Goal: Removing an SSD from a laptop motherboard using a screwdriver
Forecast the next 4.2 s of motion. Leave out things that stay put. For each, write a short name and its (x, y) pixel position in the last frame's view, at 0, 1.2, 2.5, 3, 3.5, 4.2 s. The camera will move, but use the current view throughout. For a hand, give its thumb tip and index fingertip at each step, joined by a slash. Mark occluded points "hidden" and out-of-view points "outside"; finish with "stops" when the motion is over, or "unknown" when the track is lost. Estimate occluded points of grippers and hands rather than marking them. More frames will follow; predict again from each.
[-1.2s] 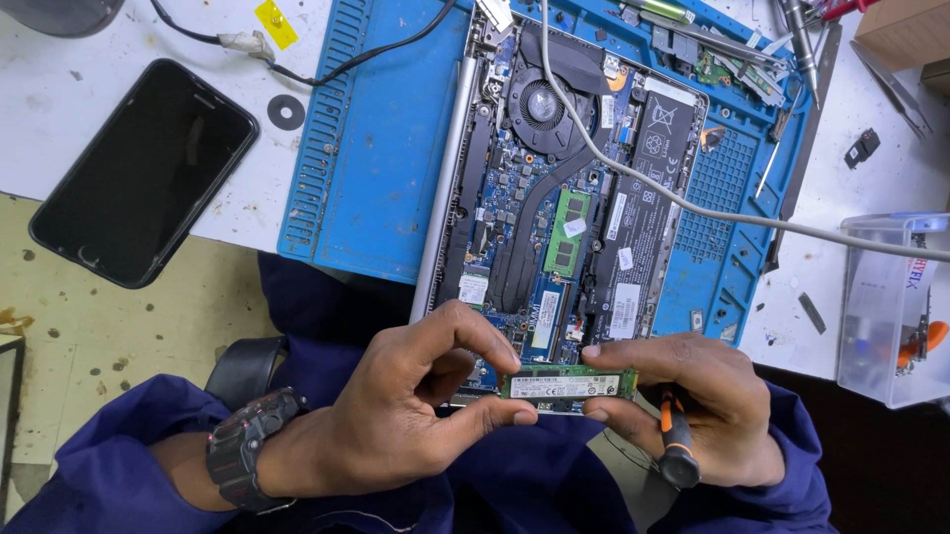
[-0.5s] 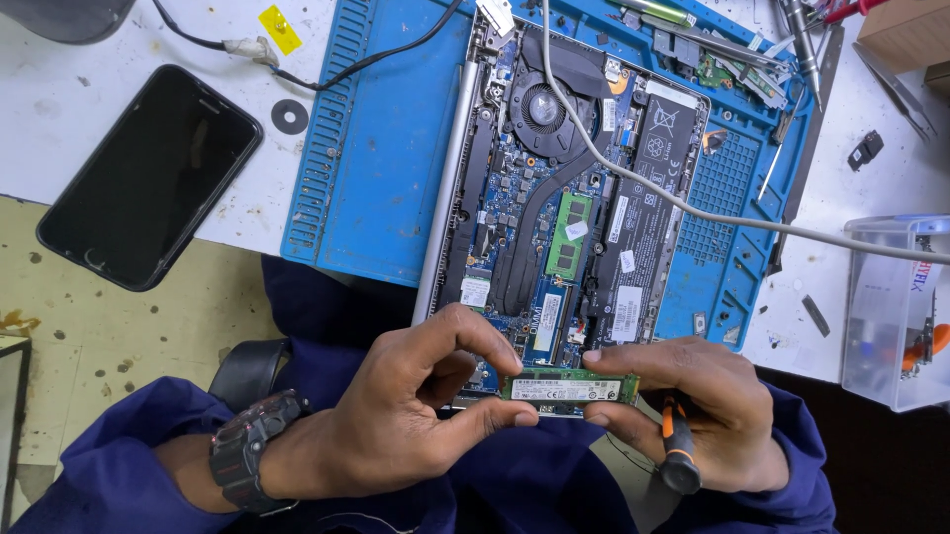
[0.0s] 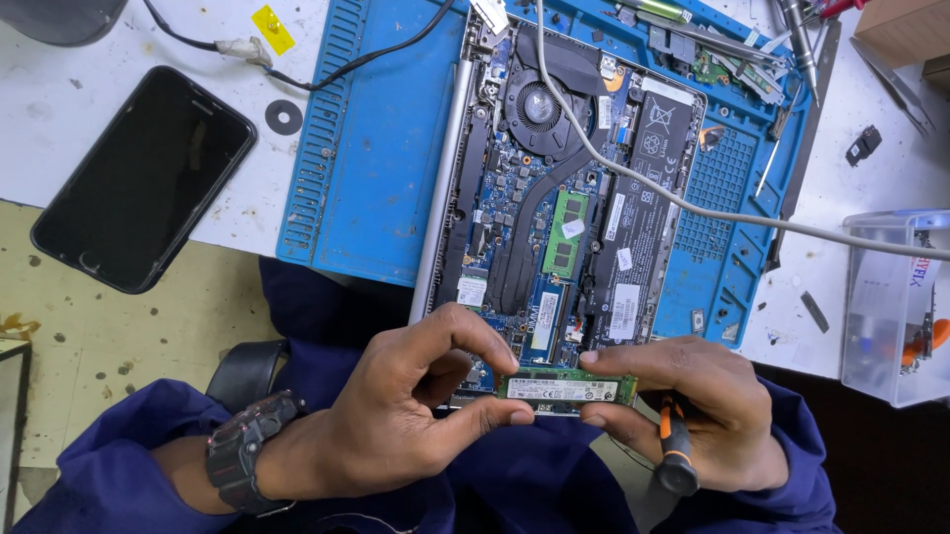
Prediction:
green M.2 SSD with white label: (566, 389) (568, 389) (566, 389) (565, 390) (565, 390) (581, 430)
black and orange screwdriver: (672, 441) (674, 442) (670, 441) (669, 440) (667, 440) (657, 505)
left hand: (525, 415)/(503, 368) (527, 412)/(505, 367) (528, 417)/(506, 367) (528, 414)/(509, 368) (529, 415)/(507, 368) (549, 441)/(570, 403)
right hand: (588, 419)/(597, 359) (585, 420)/(595, 358) (585, 423)/(598, 360) (583, 423)/(596, 361) (583, 425)/(594, 361) (590, 455)/(595, 415)

